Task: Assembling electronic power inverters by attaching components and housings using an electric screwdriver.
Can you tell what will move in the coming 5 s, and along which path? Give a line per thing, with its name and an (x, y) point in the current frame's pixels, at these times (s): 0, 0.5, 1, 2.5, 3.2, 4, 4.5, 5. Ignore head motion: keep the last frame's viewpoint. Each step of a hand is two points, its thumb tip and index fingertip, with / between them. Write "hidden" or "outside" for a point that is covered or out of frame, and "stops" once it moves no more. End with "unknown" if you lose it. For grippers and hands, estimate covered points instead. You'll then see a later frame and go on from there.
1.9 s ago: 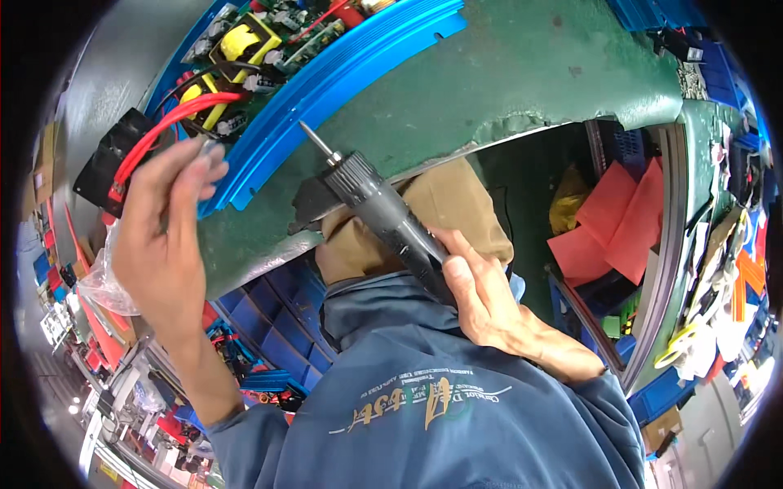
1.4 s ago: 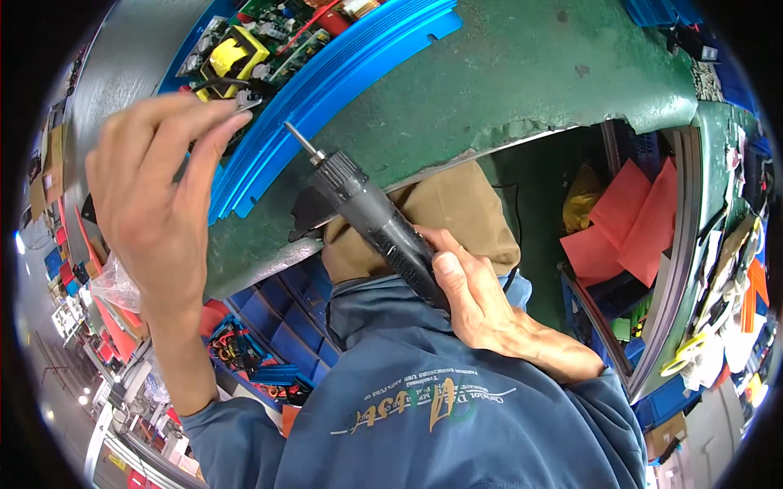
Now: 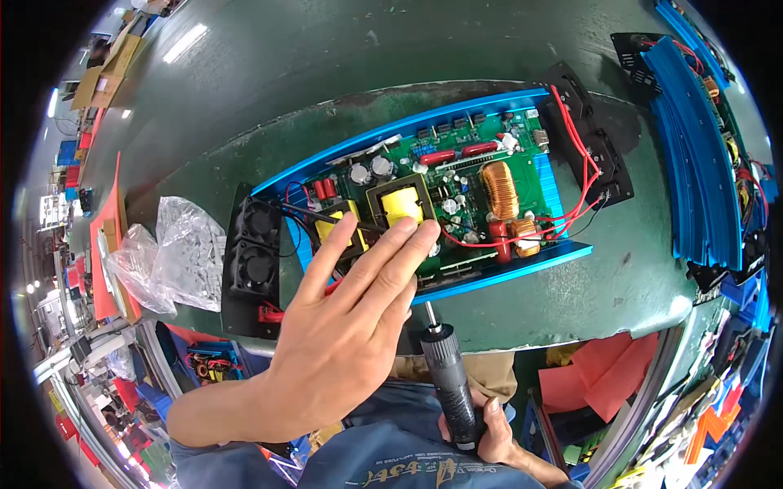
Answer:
black electric screwdriver: (449, 379) (468, 374) (504, 355) (407, 382) (425, 390) (512, 363) (642, 284) (642, 298)
open blue inverter with circuit board: (431, 199) (431, 199) (431, 199) (431, 199) (431, 199) (430, 196) (480, 187) (477, 214)
left hand: (388, 315)/(396, 287) (406, 301)/(419, 267) (234, 294)/(226, 287) (363, 288)/(365, 282) (358, 325)/(371, 293) (422, 118)/(359, 134) (407, 164)/(396, 213) (449, 274)/(485, 291)
right hand: (495, 399)/(436, 395) (500, 384)/(425, 392) (520, 393)/(481, 376) (451, 408)/(399, 399) (456, 410)/(409, 403) (537, 407)/(497, 379) (630, 333)/(653, 312) (613, 277)/(646, 236)

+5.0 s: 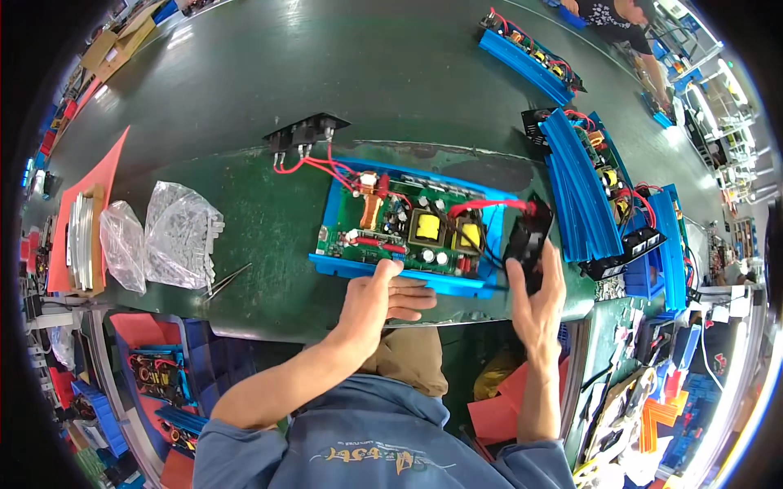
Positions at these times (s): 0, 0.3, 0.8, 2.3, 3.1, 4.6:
black electric screwdriver: (537, 280) (533, 277) (522, 270) (522, 270) (430, 345) (446, 355)
open blue inverter with circuit board: (412, 227) (390, 218) (399, 219) stops
metal tweezers: (228, 281) (228, 281) (218, 287) (316, 277) (377, 232) (422, 243)
small metal clamp strip: hidden hidden hidden (377, 282) hidden (433, 256)
left hand: (394, 260)/(417, 283) (366, 269)/(395, 286) (249, 289)/(246, 278) (325, 283)/(321, 273) (375, 225)/(372, 209) (402, 276)/(403, 258)
right hand: (509, 262)/(531, 235) (496, 212)/(514, 183) (238, 252)/(224, 246) (445, 283)/(440, 260) (413, 387)/(427, 358) (480, 366)/(423, 384)

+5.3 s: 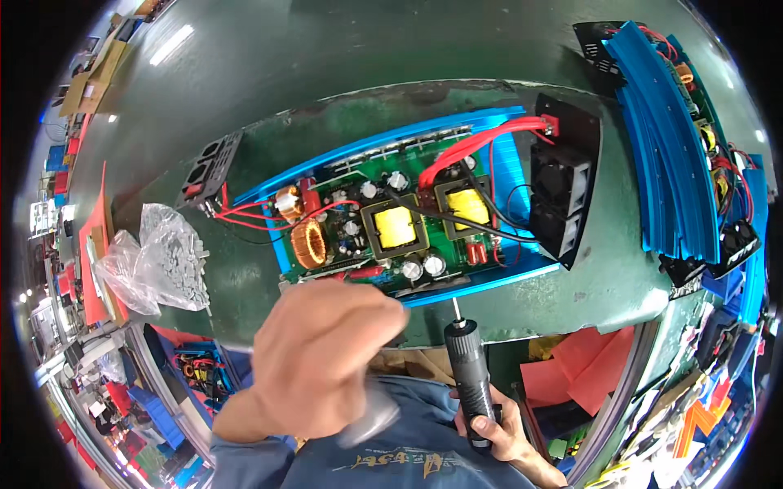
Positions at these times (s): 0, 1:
metal tweezers: (371, 418) (428, 343)
left hand: (375, 330)/(395, 310) (415, 307)/(422, 287)
right hand: (472, 421)/(451, 394) (498, 380)/(436, 392)

